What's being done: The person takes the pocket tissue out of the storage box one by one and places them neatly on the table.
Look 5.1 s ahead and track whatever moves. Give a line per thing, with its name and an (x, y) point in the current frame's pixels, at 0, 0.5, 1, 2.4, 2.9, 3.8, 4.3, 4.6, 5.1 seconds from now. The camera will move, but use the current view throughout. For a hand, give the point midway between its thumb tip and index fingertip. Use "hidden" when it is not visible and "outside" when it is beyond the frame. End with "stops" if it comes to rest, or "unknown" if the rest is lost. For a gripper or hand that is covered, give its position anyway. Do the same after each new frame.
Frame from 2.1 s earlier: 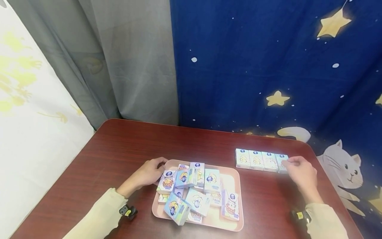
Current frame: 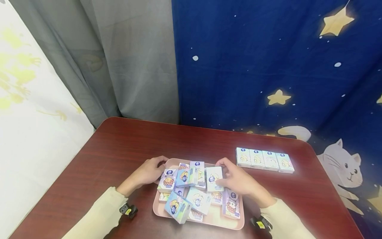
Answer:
light blue tissue pack: (214, 179) (225, 176) (241, 175) (248, 178) (248, 178) (246, 175) stops
right hand: (213, 176) (223, 173) (239, 171) (246, 175) (248, 175) (247, 173) (247, 172) (248, 172) (238, 170)

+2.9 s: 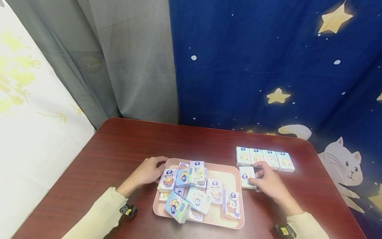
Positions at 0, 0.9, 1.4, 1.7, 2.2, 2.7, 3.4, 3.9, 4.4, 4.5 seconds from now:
right hand: (248, 174) (247, 172) (247, 172) (248, 171) (238, 169) (213, 179) (195, 200) (194, 201) (198, 200) (200, 199)

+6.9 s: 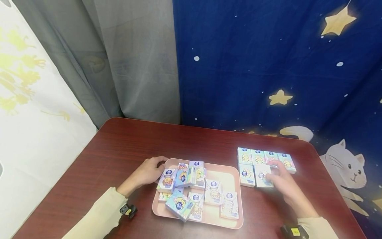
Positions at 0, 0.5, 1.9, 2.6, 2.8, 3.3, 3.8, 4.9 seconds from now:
right hand: (264, 170) (265, 172) (264, 173) (256, 170) (248, 170) (221, 177) (193, 194) (177, 203)

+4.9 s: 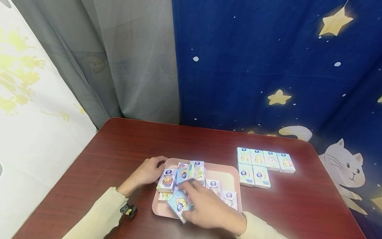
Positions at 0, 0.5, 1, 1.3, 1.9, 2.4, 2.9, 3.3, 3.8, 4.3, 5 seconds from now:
light blue tissue pack: (180, 205) (189, 208) (204, 205) (214, 201) (232, 193) (254, 182) (272, 177) (279, 177) stops
right hand: (177, 203) (183, 205) (198, 200) (211, 196) (230, 189) (252, 176) (272, 170) (281, 170) (281, 173) stops

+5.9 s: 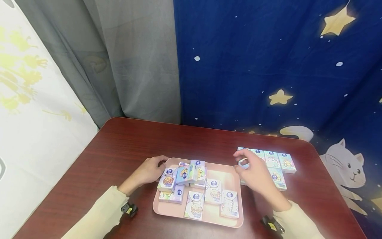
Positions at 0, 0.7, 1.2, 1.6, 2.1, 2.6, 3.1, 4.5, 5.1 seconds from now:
light blue tissue pack: (186, 174) (186, 174) (186, 174) (189, 178) (201, 177) (216, 173) (229, 174) (293, 178) (294, 182)
right hand: (233, 162) (198, 163) (184, 167) (185, 171) (197, 170) (212, 170) (226, 171) (290, 171) (296, 178)

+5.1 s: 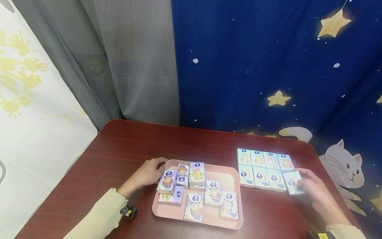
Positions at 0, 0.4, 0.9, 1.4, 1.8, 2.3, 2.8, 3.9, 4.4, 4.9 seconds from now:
purple tissue pack: (229, 205) (229, 205) (229, 205) (229, 205) (229, 205) (229, 205) (229, 205) (228, 207) (235, 201) (247, 200)
right hand: (295, 178) (297, 179) (298, 178) (295, 176) (282, 170) (251, 171) (227, 191) (225, 206) (231, 201) (242, 196)

